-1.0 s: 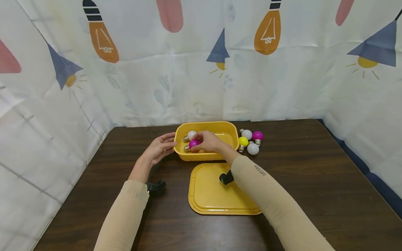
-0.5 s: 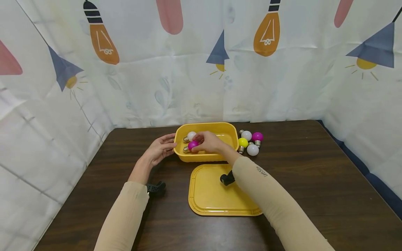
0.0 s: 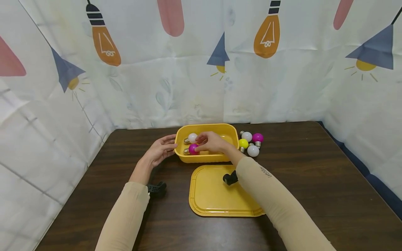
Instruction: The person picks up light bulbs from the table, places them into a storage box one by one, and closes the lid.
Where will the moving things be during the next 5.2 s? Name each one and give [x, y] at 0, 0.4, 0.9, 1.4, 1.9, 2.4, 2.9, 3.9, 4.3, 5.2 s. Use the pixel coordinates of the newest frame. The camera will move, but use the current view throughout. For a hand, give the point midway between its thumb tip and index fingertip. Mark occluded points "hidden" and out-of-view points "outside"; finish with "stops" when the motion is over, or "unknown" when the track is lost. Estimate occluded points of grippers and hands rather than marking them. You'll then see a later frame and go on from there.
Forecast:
right hand: [188, 146] [194, 144] [196, 142] [202, 139] [207, 135] [215, 132] [226, 130] [244, 127] [251, 127] [258, 130]

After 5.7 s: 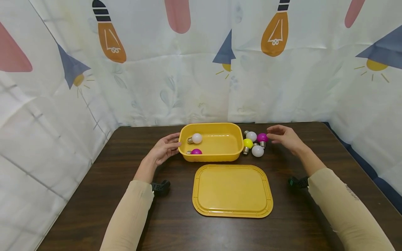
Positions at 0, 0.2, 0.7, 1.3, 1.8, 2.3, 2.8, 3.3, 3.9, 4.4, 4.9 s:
right hand: [264, 132] [262, 132] [258, 135] [257, 136] [259, 138] [259, 138] [262, 138] [263, 139] [264, 138] [265, 136] [262, 131]

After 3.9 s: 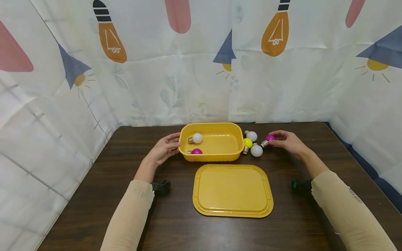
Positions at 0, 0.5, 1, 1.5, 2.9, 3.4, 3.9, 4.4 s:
magenta light bulb: [269, 140] [270, 137] [266, 133] [261, 129] [249, 127] [244, 126] [237, 128] [232, 129]
right hand: [264, 138] [266, 136] [263, 131] [257, 128] [245, 125] [238, 125] [230, 127] [226, 128]

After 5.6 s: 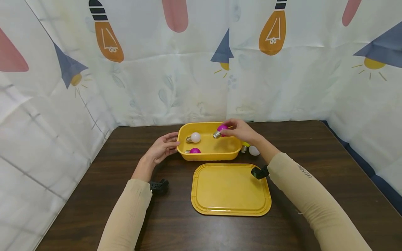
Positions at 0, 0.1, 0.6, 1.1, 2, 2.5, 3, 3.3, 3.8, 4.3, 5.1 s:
magenta light bulb: [221, 130] [220, 130] [218, 131] [215, 130] [211, 132] [210, 133] [209, 136] stops
right hand: [215, 129] [214, 129] [211, 130] [209, 129] [205, 132] [203, 134] stops

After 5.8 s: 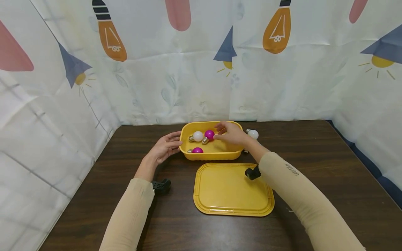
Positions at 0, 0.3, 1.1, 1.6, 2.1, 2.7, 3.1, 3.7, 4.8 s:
right hand: [208, 132] [210, 134] [220, 129] [228, 127] [238, 126] [244, 127] [246, 127] [249, 129] [253, 141]

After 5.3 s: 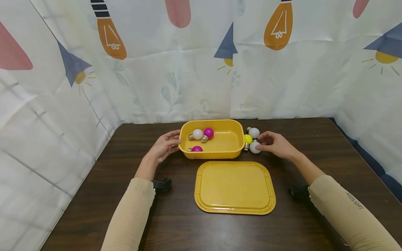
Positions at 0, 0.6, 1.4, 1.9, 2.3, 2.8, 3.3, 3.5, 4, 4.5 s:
white light bulb: [255, 147] [256, 147] [258, 145] [261, 144] [263, 144] [265, 144] [266, 141] [266, 139] [266, 137] [265, 135]
right hand: [253, 143] [251, 146] [254, 144] [256, 143] [258, 143] [261, 142] [263, 140] [263, 138] [264, 136] [262, 133]

